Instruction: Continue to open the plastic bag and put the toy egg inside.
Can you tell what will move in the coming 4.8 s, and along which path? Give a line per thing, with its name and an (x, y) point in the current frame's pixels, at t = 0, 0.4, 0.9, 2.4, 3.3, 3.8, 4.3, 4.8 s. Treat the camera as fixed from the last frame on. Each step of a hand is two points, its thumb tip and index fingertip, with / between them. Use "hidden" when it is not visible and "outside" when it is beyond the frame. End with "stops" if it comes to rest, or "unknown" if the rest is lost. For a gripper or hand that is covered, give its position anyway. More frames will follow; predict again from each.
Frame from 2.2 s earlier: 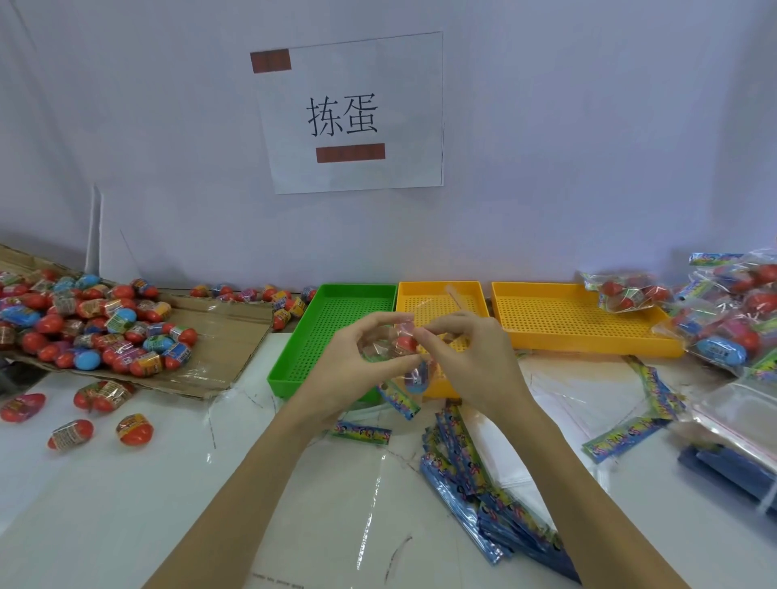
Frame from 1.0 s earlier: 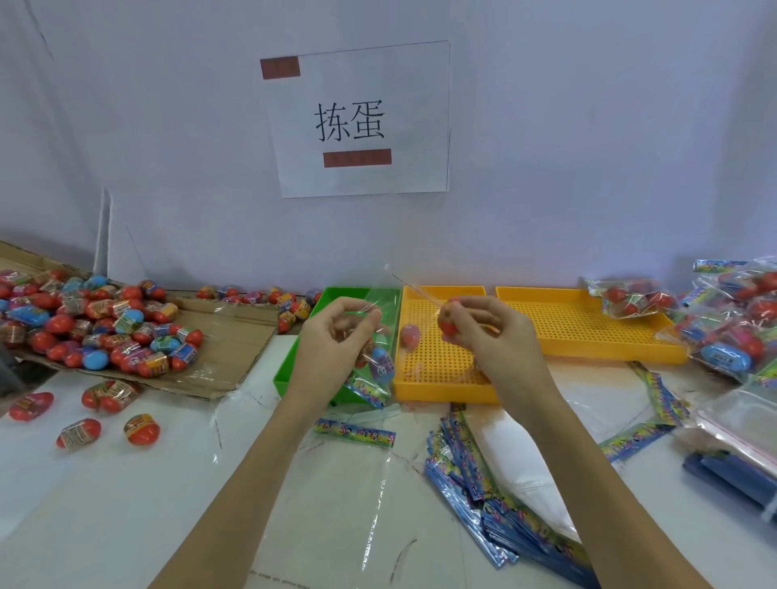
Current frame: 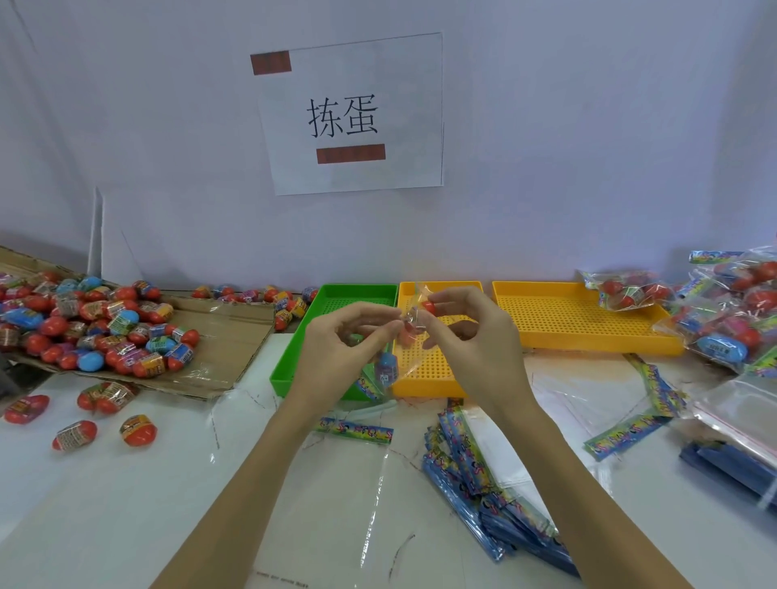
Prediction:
clear plastic bag with colorful header: (393, 349) (386, 365) (379, 352) (388, 361) (412, 350) (424, 353) (419, 380) (423, 392)
red toy egg with orange label: (420, 316) (399, 358) (396, 351) (403, 364) (427, 335) (439, 341) (440, 382) (435, 376)
red toy egg with blue label: hidden hidden hidden (409, 320) (397, 331) (409, 338) (419, 364) (420, 373)
left hand: (397, 325)/(400, 311) (401, 329)/(402, 318) (384, 313)/(381, 315) (402, 326)/(395, 316) (386, 303)/(386, 307) (391, 317)/(387, 324) (405, 323)/(407, 320) (401, 336)/(413, 333)
right hand: (419, 311)/(433, 299) (419, 315)/(402, 322) (410, 329)/(407, 321) (423, 319)/(423, 312) (437, 311)/(428, 319) (445, 309)/(436, 319) (421, 316)/(422, 310) (416, 327)/(416, 321)

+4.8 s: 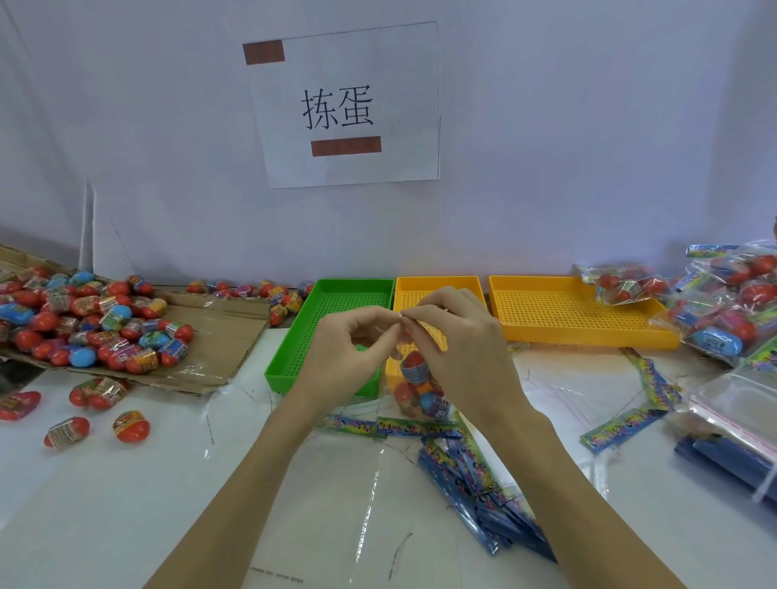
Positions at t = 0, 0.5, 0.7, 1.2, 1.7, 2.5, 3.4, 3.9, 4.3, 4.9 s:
clear plastic bag with colorful header: (419, 386) (411, 379) (406, 380) (406, 381) (404, 380) (421, 376) (421, 375) (404, 367) (384, 340) (405, 342)
red toy egg with orange label: (431, 371) (426, 365) (422, 371) (423, 376) (423, 366) (437, 356) (435, 356) (398, 336) (369, 319) (381, 324)
red toy egg with blue label: (415, 368) (400, 360) (394, 364) (396, 365) (393, 361) (408, 354) (407, 354) (370, 361) (356, 345) (382, 347)
left hand: (396, 330)/(409, 327) (377, 322)/(385, 317) (374, 326)/(383, 320) (378, 326)/(388, 320) (372, 322)/(383, 315) (384, 335)/(386, 324) (387, 343)/(385, 330) (383, 318)/(382, 322) (351, 305)/(353, 305) (369, 306)/(370, 315)
right hand: (411, 321)/(412, 315) (525, 295)/(524, 301) (545, 316)/(547, 314) (577, 311)/(574, 304) (416, 337)/(419, 348) (454, 329)/(444, 318) (462, 334)/(442, 334) (423, 324)/(415, 309) (444, 307)/(431, 317) (435, 308)/(433, 319)

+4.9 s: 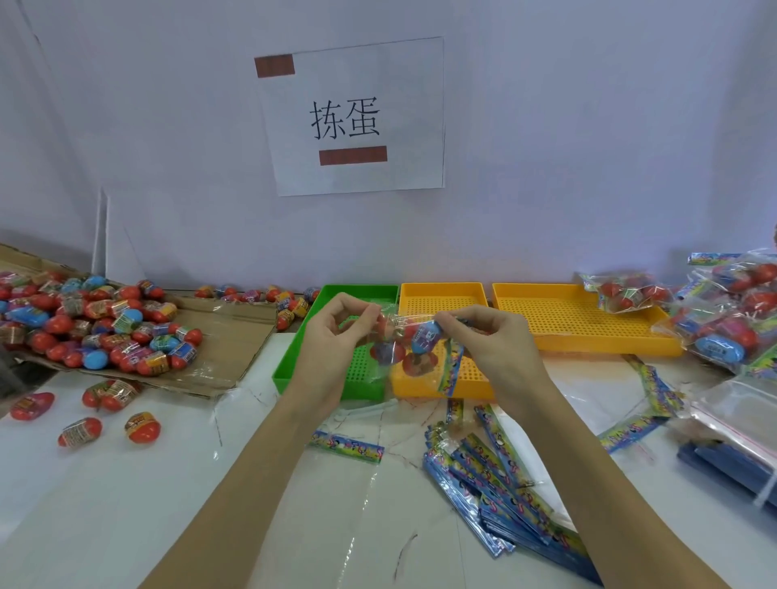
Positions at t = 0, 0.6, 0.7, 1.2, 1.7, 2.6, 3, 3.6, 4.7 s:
clear plastic bag with colorful header: (410, 347) (410, 334) (413, 331) (408, 311) (416, 344) (408, 344) (407, 343) (410, 331) (395, 329)
left hand: (375, 312)/(376, 320) (376, 315)/(369, 319) (377, 315)/(367, 322) (383, 309)/(388, 311) (396, 316)/(395, 333) (373, 305)/(381, 333) (371, 300)/(379, 327) (382, 308)/(389, 312) (357, 297)/(361, 310)
right hand: (439, 313)/(437, 324) (427, 324)/(423, 325) (438, 316)/(432, 329) (438, 304)/(421, 315) (440, 304)/(420, 331) (436, 314)/(421, 322) (441, 316)/(426, 321) (443, 329)/(426, 310) (422, 353)/(421, 323)

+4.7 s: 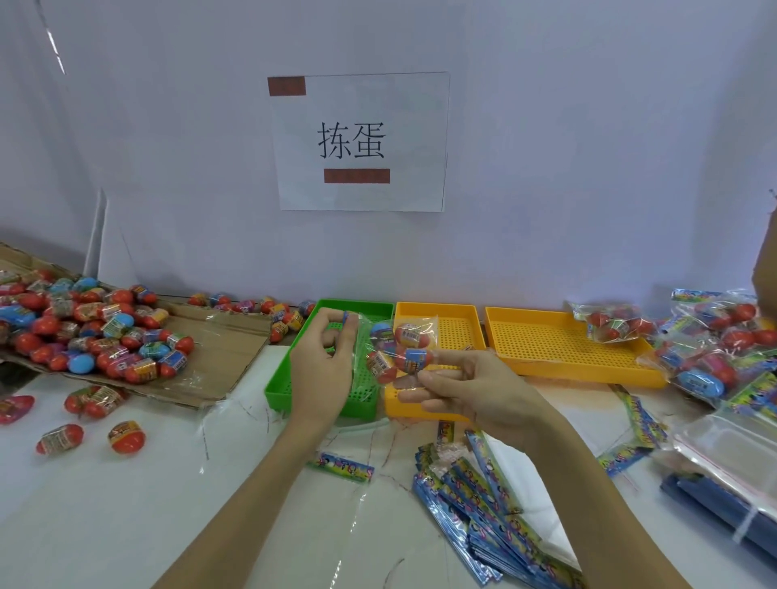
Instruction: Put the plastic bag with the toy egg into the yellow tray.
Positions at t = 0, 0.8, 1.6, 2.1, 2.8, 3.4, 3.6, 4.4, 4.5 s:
clear plastic bag with colorful header: (396, 351) (612, 335) stops
clear plastic bag with colorful header: hidden (470, 452) (448, 366) (416, 348) (418, 354) (434, 371) (426, 363) (408, 395) (411, 393)
left hand: (355, 315)/(358, 327) (474, 424)/(472, 402) (416, 358)/(423, 380) (411, 348)/(401, 352) (399, 337)/(381, 362) (426, 385)/(418, 354) (401, 364)/(403, 350) (424, 369)/(410, 347) (422, 358)/(410, 342)
right hand: (417, 374)/(416, 343) (483, 315)/(463, 311) (491, 313)/(462, 329) (457, 345)/(450, 346) (467, 315)/(432, 342) (460, 340)/(439, 362) (464, 321)/(431, 354) (424, 354)/(414, 374) (430, 350)/(415, 367)

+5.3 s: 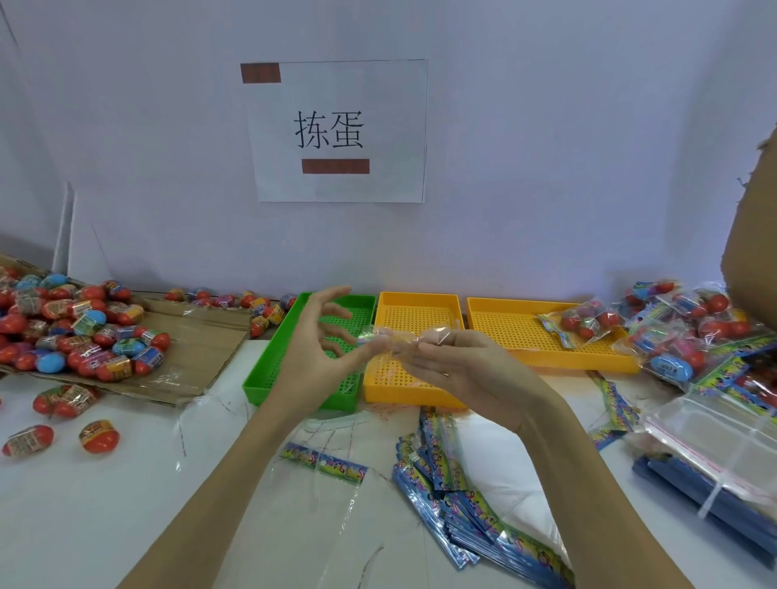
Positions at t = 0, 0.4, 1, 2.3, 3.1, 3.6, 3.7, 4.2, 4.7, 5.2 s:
clear plastic bag with colorful header: (395, 344) (379, 362) (343, 329) (365, 340) (377, 345) (356, 337) (334, 316) (329, 328) (337, 332) (335, 335)
red toy egg with gold label: hidden hidden hidden (386, 327) (361, 359) (345, 334) (313, 328) (306, 335) (321, 332) (318, 327)
red toy egg with pink label: (384, 339) (384, 339) (384, 339) (384, 339) (384, 339) (384, 339) (384, 339) (388, 338) (367, 283) (357, 293)
left hand: (385, 341)/(357, 291) (406, 391)/(396, 338) (358, 333)/(333, 328) (384, 351)/(369, 317) (385, 350)/(382, 328) (374, 334)/(368, 316) (338, 320)/(330, 306) (333, 325)/(324, 315) (351, 329)/(344, 309) (347, 318)/(338, 300)
right hand: (412, 348)/(404, 356) (390, 346)/(382, 376) (445, 358)/(431, 349) (404, 326)/(393, 306) (371, 350)/(358, 350) (407, 326)/(394, 310) (431, 314)/(416, 303) (383, 347)/(377, 327) (385, 287)/(381, 268) (366, 301)/(363, 275)

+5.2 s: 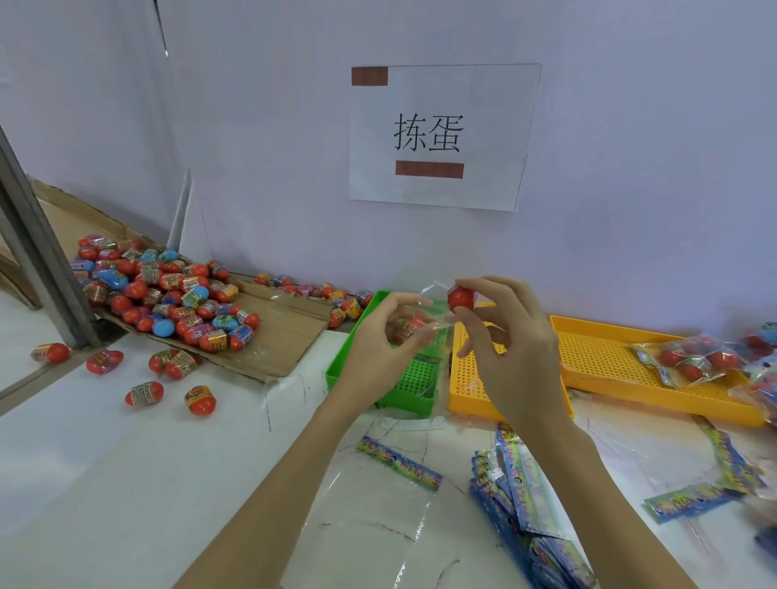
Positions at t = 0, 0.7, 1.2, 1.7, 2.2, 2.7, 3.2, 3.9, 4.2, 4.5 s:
clear plastic bag with colorful header: (422, 338) (431, 346) (443, 355) (434, 345) (434, 347) (437, 347) (437, 338) (419, 333) (420, 330) (433, 322)
red toy egg with gold label: (407, 328) (427, 355) (425, 347) (422, 339) (423, 351) (422, 357) (410, 336) (418, 344) (416, 347) (433, 340)
red toy egg with pink label: (460, 299) (447, 321) (452, 321) (456, 321) (446, 329) (437, 339) (433, 325) (416, 318) (410, 321) (423, 316)
left hand: (437, 322)/(428, 303) (429, 310)/(450, 303) (444, 319)/(460, 300) (454, 356)/(451, 322) (458, 356)/(456, 345) (458, 367)/(456, 347) (440, 335)/(443, 314) (420, 309)/(420, 310) (409, 315)/(407, 311) (415, 307)/(415, 306)
right hand: (464, 308)/(464, 281) (452, 322)/(445, 303) (445, 342)/(438, 335) (456, 326)/(462, 309) (457, 326)/(451, 314) (448, 331)/(444, 324) (433, 349)/(452, 314) (433, 346)/(434, 309) (437, 322)/(478, 284) (416, 352)/(438, 333)

